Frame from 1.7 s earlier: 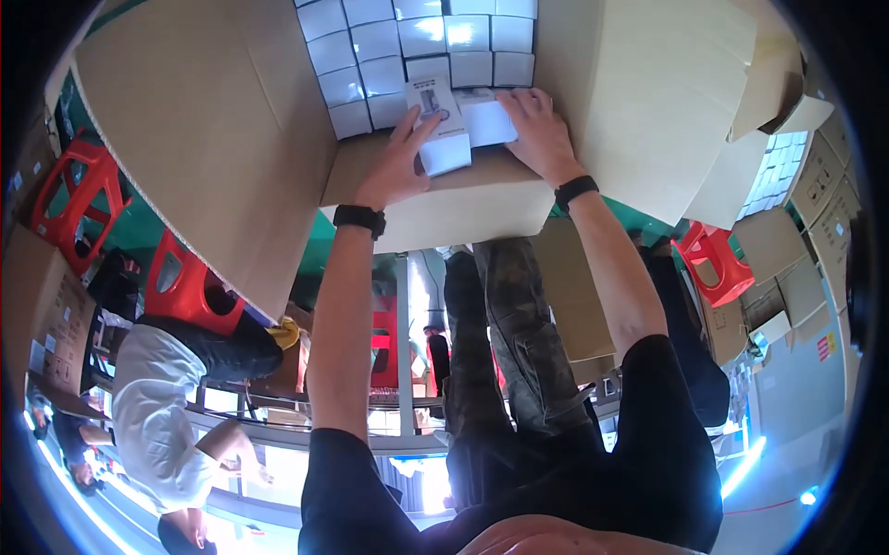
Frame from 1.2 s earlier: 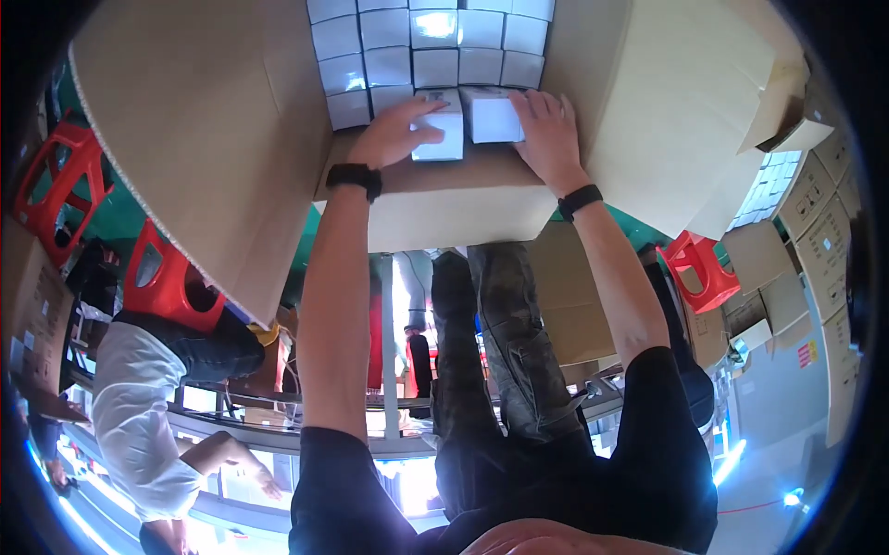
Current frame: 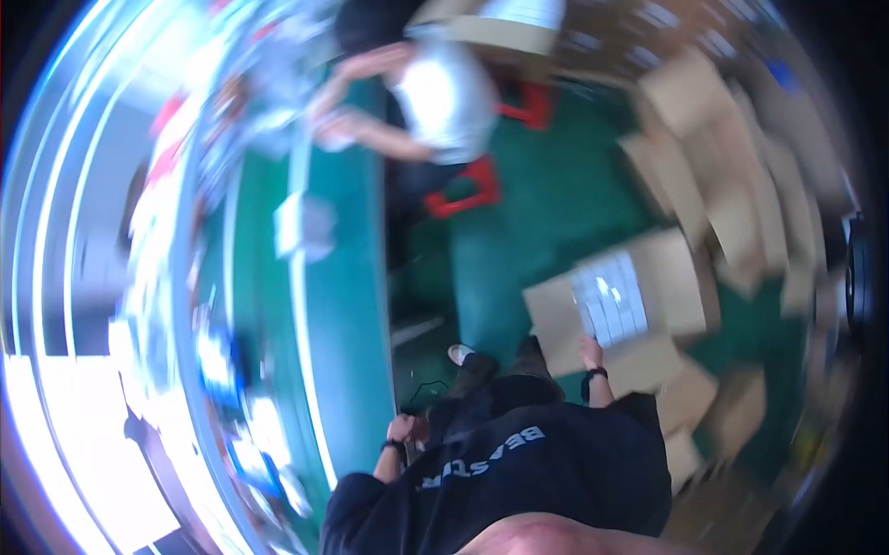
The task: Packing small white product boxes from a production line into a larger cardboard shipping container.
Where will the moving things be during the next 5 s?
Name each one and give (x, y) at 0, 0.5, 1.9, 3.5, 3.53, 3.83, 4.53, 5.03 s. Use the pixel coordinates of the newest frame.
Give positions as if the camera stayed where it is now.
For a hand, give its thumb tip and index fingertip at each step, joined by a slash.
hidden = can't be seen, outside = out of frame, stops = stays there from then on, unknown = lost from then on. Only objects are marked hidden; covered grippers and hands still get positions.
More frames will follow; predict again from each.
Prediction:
small white product box: hidden (378, 505) (309, 347) (331, 408) (330, 406) (326, 404) (318, 406) (326, 381)
pair of white product boxes: (304, 226) (304, 226) (305, 238) (321, 374) (321, 373) (314, 361) (308, 360) (313, 348)
small white product box: hidden hidden hidden (268, 292) (268, 292) (283, 298) (289, 331) (301, 334)
left hand: (407, 416)/(403, 422) (404, 454)/(400, 454) (324, 351)/(290, 355) (344, 401)/(312, 405) (344, 404)/(312, 409) (341, 406)/(309, 409) (332, 415)/(300, 411) (337, 395)/(311, 400)
right hand: (572, 345)/(572, 342) (396, 312)/(387, 311) (316, 206)/(281, 216) (324, 360)/(285, 364) (323, 361)/(283, 363) (305, 290)/(266, 289) (313, 321)/(279, 337) (324, 316)/(290, 327)

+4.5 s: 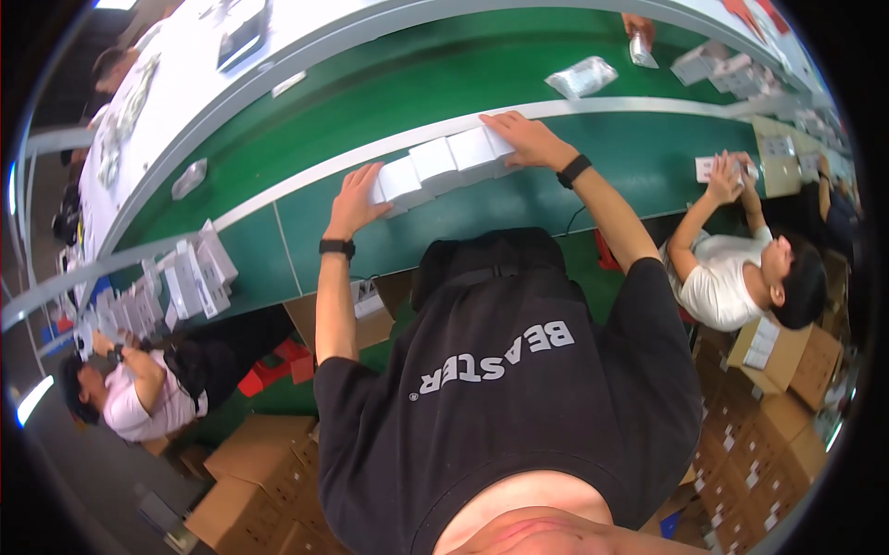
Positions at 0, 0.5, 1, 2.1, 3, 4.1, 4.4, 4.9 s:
small white product box: (394, 185) (427, 172) (391, 203) (542, 405) (543, 402) hidden hidden hidden
pair of white product boxes: (453, 158) (468, 161) (445, 211) (516, 419) (519, 412) hidden hidden hidden
small white product box: (497, 143) (496, 161) (483, 225) (500, 428) (498, 421) hidden hidden hidden
small white product box: hidden hidden hidden hidden hidden (543, 149) (537, 149) (485, 181)
left hand: (389, 208)/(379, 163) (415, 204)/(399, 172) (379, 216)/(382, 182) (543, 407)/(550, 421) (472, 305)/(486, 303) (369, 272)/(359, 258) (408, 235)/(402, 220) (488, 187)/(464, 139)
right hand: (509, 166)/(480, 121) (514, 175)/(493, 130) (476, 238)/(486, 204) (497, 424)/(504, 437) (442, 356)/(443, 355) (521, 193)/(521, 170) (533, 162)/(525, 135) (526, 180)/(529, 133)

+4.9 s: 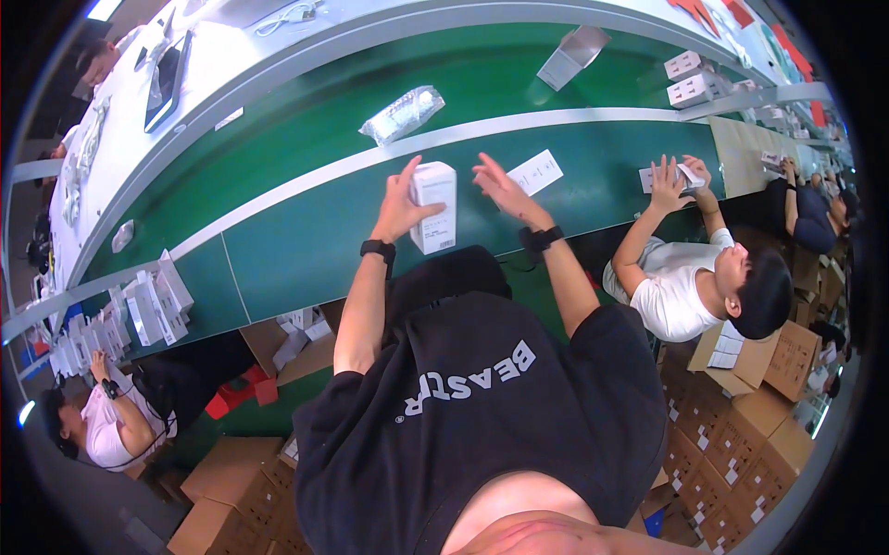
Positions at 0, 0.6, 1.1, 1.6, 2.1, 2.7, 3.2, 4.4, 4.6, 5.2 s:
small white product box: (433, 207) (386, 215) (392, 216) (392, 218) (392, 218) (392, 218) (381, 226) (373, 224) (373, 224) (383, 206)
small white product box: (533, 173) (467, 171) (420, 206) (429, 203) (429, 203) (429, 203) (419, 214) (415, 215) (415, 215) (425, 202)
small white product box: hidden hidden (196, 284) (196, 284) (206, 277) (268, 254) (353, 232) (344, 228) (344, 228) (353, 213)
small white product box: hidden hidden (623, 171) (623, 171) (563, 166) (483, 183) (457, 203) (455, 206) (455, 206) (464, 199)
small white product box: hidden hidden hidden hidden hidden hidden hidden (570, 169) (528, 175) (495, 199)
left hand: (438, 212)/(414, 162) (393, 227)/(365, 202) (406, 235)/(379, 206) (220, 294)/(195, 281) (208, 280)/(190, 262) (281, 265)/(255, 243) (370, 245)/(346, 201) (370, 247)/(355, 206) (371, 247)/(357, 206) (372, 222)/(368, 173)
right hand: (477, 203)/(481, 154) (484, 182)/(472, 138) (436, 223)/(434, 167) (469, 201)/(479, 147) (568, 174)/(592, 141) (505, 197)/(490, 159) (470, 222)/(454, 183) (578, 182)/(582, 141) (540, 195)/(546, 155) (483, 216)/(480, 169)

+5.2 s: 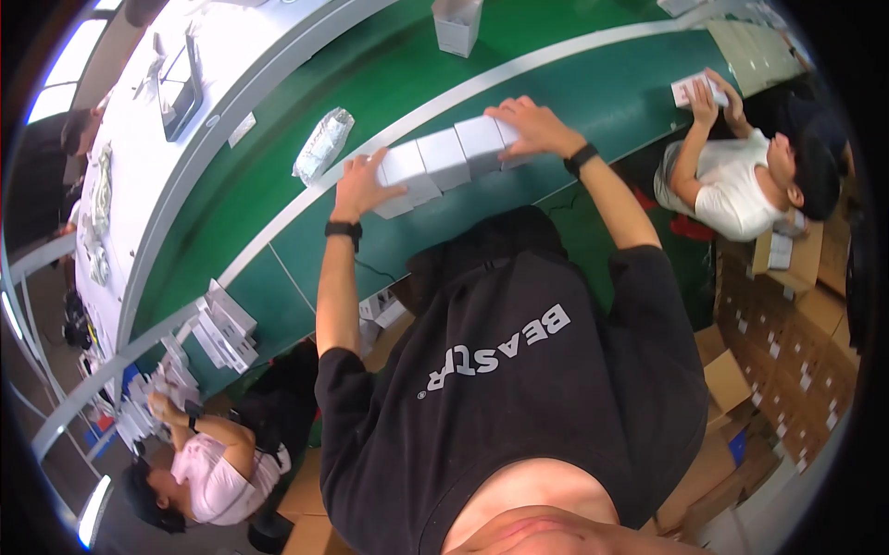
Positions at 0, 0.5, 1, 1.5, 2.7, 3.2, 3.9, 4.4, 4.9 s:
small white product box: (406, 173) (459, 197) (565, 346) (577, 358) hidden hidden hidden hidden hidden
small white product box: (444, 158) (491, 215) (551, 369) (563, 370) hidden hidden hidden hidden hidden
small white product box: (379, 187) (436, 184) (578, 331) (587, 353) hidden hidden hidden hidden hidden
small white product box: (481, 144) (519, 232) (541, 391) (553, 382) hidden hidden hidden hidden hidden
small white product box: (510, 136) (536, 247) (535, 406) (547, 390) hidden hidden hidden hidden hidden
left hand: (401, 191)/(382, 148) (428, 205)/(449, 167) (555, 333)/(587, 347) (576, 344)/(590, 356) (403, 254)/(396, 255) (222, 266)/(201, 263) (210, 146)/(184, 117) (171, 136)/(147, 122) (157, 135)/(149, 125)
right hand: (503, 155)/(486, 112) (523, 265)/(547, 230) (519, 399)/(545, 405) (541, 384)/(556, 394) (535, 329)/(540, 326) (491, 196)/(493, 184) (481, 209)/(491, 192) (552, 131)/(546, 90) (601, 104)/(580, 70)

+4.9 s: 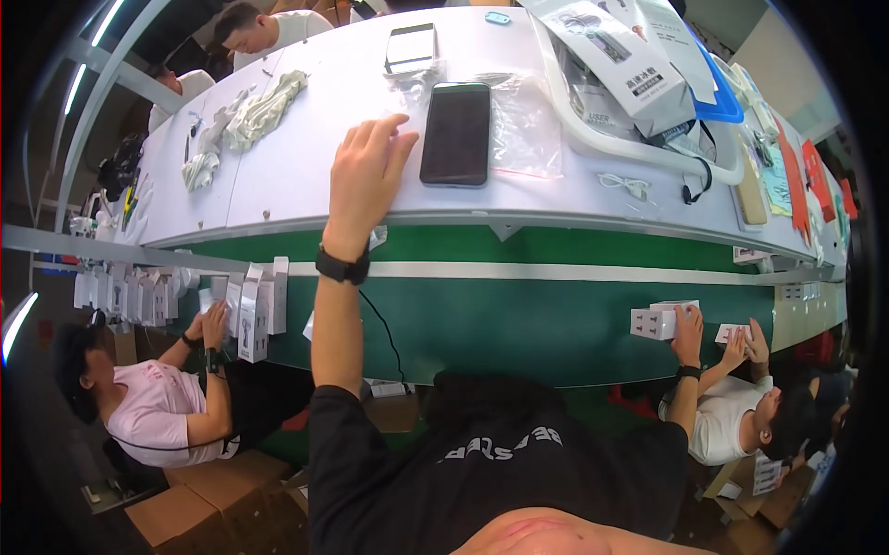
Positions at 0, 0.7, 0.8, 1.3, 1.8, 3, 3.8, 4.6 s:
small white product box: (664, 321) (502, 328) (503, 329) (499, 314) (499, 314) (499, 314) (499, 314) (497, 339)
small white product box: hidden hidden hidden hidden (669, 319) (541, 320) (524, 289) (528, 330)
small white product box: hidden hidden hidden hidden hidden (338, 308) (349, 315) (468, 329)
left hand: (410, 139)/(406, 116) (432, 165)/(409, 138) (432, 167)/(409, 137) (450, 168)/(430, 121) (435, 212)/(420, 181) (330, 307)/(305, 289) (353, 333)/(327, 301) (474, 355)/(484, 319)
right hand: (677, 338)/(681, 307) (526, 353)/(522, 328) (526, 351)/(522, 326) (650, 331)/(671, 304) (665, 335)/(678, 304) (545, 332)/(556, 299) (508, 239)/(528, 192) (540, 365)/(544, 327)

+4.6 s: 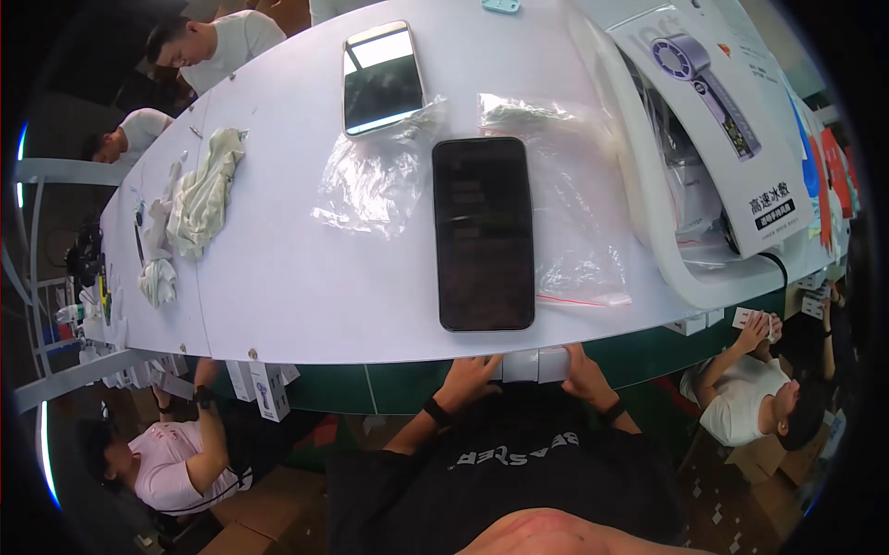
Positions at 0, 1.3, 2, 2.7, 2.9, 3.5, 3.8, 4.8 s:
small white product box: (520, 366) (514, 355) (514, 355) (514, 355) (514, 355) (514, 355) (509, 343) (500, 335)
small white product box: (553, 364) (549, 355) (549, 355) (549, 355) (549, 355) (549, 355) (546, 346) (538, 337)
small white product box: (490, 368) (479, 354) (479, 354) (479, 354) (479, 354) (479, 354) (480, 344) (474, 338)
pair of white product boxes: hidden (689, 310) (682, 311) (600, 330) (584, 334) (588, 336) (589, 338) (585, 332)
left hand: (497, 382)/(504, 346) (404, 357)/(386, 367) (487, 358)/(448, 303) (497, 357)/(467, 260) (470, 287)/(432, 211) (474, 370)/(472, 343) (489, 361)/(499, 323) (475, 360)/(485, 315)
right hand: (564, 380)/(565, 342) (693, 313)/(693, 284) (701, 309)/(690, 285) (626, 354)/(627, 316) (607, 358)/(608, 322) (609, 353)/(608, 319) (600, 355)/(600, 313) (582, 350)/(591, 309)

